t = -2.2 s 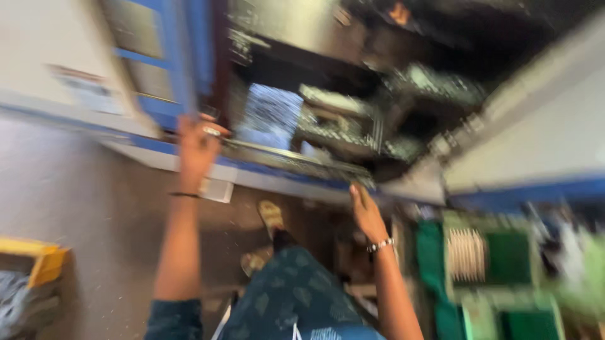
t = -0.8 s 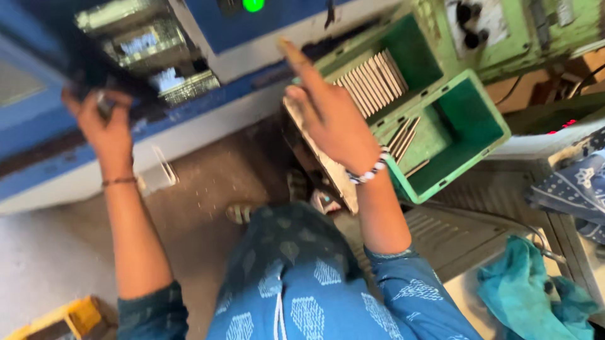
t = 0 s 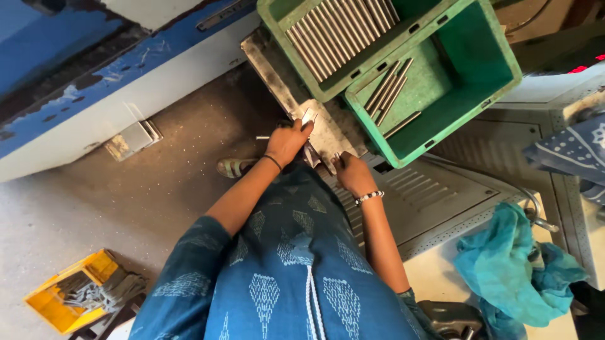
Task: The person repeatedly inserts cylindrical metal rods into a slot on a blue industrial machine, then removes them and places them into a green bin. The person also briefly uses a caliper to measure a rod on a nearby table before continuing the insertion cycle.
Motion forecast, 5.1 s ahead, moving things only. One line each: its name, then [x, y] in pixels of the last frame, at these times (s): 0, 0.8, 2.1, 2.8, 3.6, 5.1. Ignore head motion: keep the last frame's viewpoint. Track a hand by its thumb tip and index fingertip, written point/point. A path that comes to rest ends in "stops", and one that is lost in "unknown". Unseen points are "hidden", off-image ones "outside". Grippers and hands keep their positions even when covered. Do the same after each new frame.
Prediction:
cylindrical steel rod: [272, 138] [281, 153] [275, 174] [277, 155] [286, 163] [286, 176]
cylindrical steel rod with stepped tip: [338, 158] [324, 145] [307, 166] [317, 180] [321, 180] [311, 170]
small flat metal caliper gauge: [307, 117] [309, 136] [301, 161] [298, 146] [304, 150] [303, 160]
left hand: [299, 136]/[309, 125] [299, 132]/[301, 138] [296, 159]/[297, 161] [290, 155]/[289, 146] [291, 159]/[294, 147] [299, 153]/[303, 148]
right hand: [333, 157]/[339, 165] [325, 145]/[320, 140] [309, 172]/[306, 169] [314, 155]/[304, 162] [318, 151]/[307, 158] [304, 175]/[305, 178]

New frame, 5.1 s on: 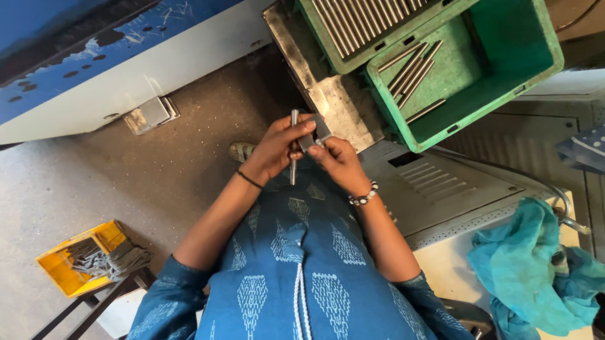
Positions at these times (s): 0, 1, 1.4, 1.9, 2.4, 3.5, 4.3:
cylindrical steel rod: [294, 147] [244, 121] [197, 160] [160, 219] [110, 265] outside outside
cylindrical steel rod with stepped tip: [320, 144] [298, 122] [185, 145] [101, 228] [53, 289] outside outside
left hand: [309, 124]/[315, 121] [241, 86]/[257, 91] [173, 127]/[188, 124] [131, 210]/[138, 206] [86, 272]/[83, 264] outside outside
right hand: [313, 148]/[314, 152] [301, 117]/[291, 106] [192, 141]/[185, 142] [100, 228]/[102, 224] [37, 288]/[60, 285] outside outside

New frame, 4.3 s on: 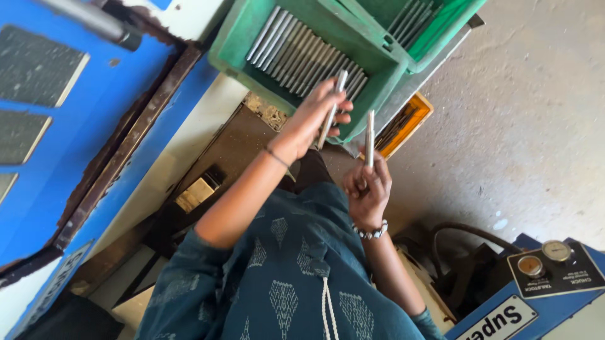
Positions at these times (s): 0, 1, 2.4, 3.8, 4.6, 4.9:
blue sliding machine door with windows and bar handle: [57, 118] [57, 118] [57, 118] [57, 118] outside outside
cylindrical steel rod: [332, 109] [326, 93] [335, 87] hidden hidden hidden
cylindrical steel rod with stepped tip: [370, 146] [438, 43] [397, 60] [336, 93] [212, 228] [170, 196]
left hand: [341, 95]/[342, 84] [327, 90]/[312, 92] [333, 84]/[314, 93] [168, 61]/[114, 46] [90, 18]/outside outside
right hand: [371, 167]/[363, 149] [438, 64]/[427, 50] [411, 70]/[390, 61] [350, 99]/[347, 93] [209, 219]/[206, 214] [160, 180]/[155, 179]

